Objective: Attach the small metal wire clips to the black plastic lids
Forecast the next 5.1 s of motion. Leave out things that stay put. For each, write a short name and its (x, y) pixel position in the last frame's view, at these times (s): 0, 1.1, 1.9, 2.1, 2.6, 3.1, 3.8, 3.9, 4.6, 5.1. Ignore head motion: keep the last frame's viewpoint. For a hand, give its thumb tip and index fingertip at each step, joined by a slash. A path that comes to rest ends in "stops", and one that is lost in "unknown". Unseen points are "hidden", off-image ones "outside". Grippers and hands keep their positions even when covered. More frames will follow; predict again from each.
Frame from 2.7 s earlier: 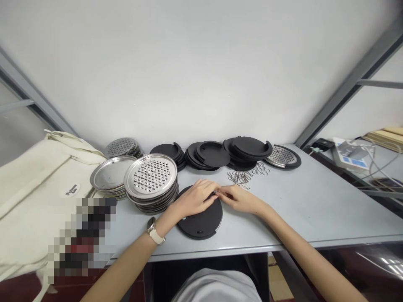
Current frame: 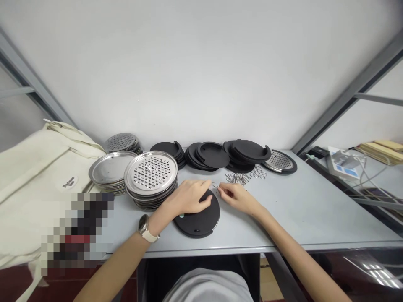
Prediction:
left hand: (211, 197)/(208, 193) (210, 186)/(210, 184) (212, 183)/(212, 183) (211, 183)/(211, 183) (211, 183)/(210, 181) (210, 189)/(215, 184) (215, 197)/(217, 185) (215, 196)/(218, 183) (215, 197)/(217, 187) (210, 199)/(218, 178)
right hand: (219, 190)/(227, 198) (219, 185)/(218, 189) (222, 185)/(218, 187) (219, 188)/(215, 186) (219, 188)/(218, 190) (218, 186)/(214, 189) (217, 185)/(217, 192) (216, 185)/(215, 190) (215, 185)/(215, 191) (216, 186)/(209, 188)

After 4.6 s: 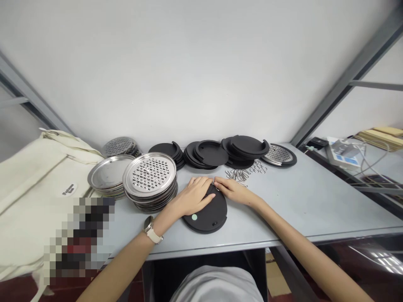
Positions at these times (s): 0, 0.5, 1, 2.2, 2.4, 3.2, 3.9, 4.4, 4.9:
black round plastic lid: (203, 207) (203, 209) (203, 210) (211, 214) (212, 215) (212, 215) (212, 216) (213, 216) (203, 212)
small metal wire clip: (213, 183) (214, 184) (213, 184) (216, 186) (216, 186) (216, 185) (216, 186) (216, 186) (219, 191)
left hand: (215, 195)/(217, 185) (210, 198)/(217, 177) (208, 202)/(214, 182) (217, 206)/(217, 188) (217, 206)/(218, 187) (217, 206)/(219, 184) (217, 207)/(220, 187) (217, 202)/(216, 193) (210, 202)/(217, 193)
right hand: (215, 183)/(215, 190) (215, 184)/(209, 187) (216, 186)/(216, 193) (217, 187)/(225, 192) (218, 187)/(225, 192) (218, 186)/(223, 193) (219, 188)/(226, 193) (221, 190)/(228, 191) (220, 190)/(225, 194)

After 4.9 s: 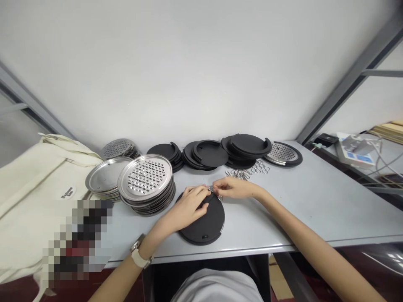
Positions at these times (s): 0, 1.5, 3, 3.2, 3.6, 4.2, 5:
left hand: (207, 205)/(214, 196) (212, 188)/(212, 184) (211, 187)/(213, 188) (213, 201)/(209, 197) (208, 204)/(210, 203) stops
right hand: (218, 192)/(224, 196) (219, 196)/(217, 193) (219, 198)/(216, 188) (219, 198)/(212, 191) (217, 199)/(209, 195) (221, 206)/(206, 196) (222, 206)/(213, 200)

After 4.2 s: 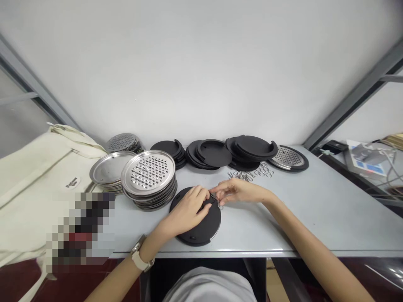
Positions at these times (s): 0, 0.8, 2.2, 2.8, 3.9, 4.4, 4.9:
right hand: (223, 206)/(208, 195) (223, 206)/(214, 200) (224, 208)/(213, 201) (225, 208)/(213, 199) stops

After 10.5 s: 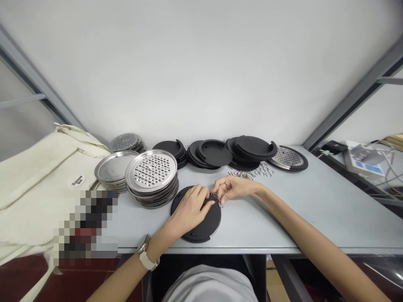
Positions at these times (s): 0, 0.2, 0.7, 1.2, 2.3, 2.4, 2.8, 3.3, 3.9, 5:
black round plastic lid: (196, 215) (196, 214) (196, 214) (196, 214) (199, 196) stops
small metal wire clip: (217, 198) (217, 198) (217, 198) (217, 199) (218, 184) (219, 184) (220, 182) (220, 180) (218, 181) (217, 178)
left hand: (212, 201)/(209, 202) (212, 201)/(209, 202) (212, 201)/(209, 202) (212, 201)/(209, 201) (213, 187)/(211, 188) stops
right hand: (226, 204)/(214, 195) (225, 204)/(214, 195) (224, 203)/(213, 195) (224, 203)/(212, 195) (215, 178)/(215, 185) (215, 177)/(215, 183) (219, 184)/(214, 181) (218, 175)/(219, 181) (216, 176)/(220, 180) (224, 184)/(217, 179)

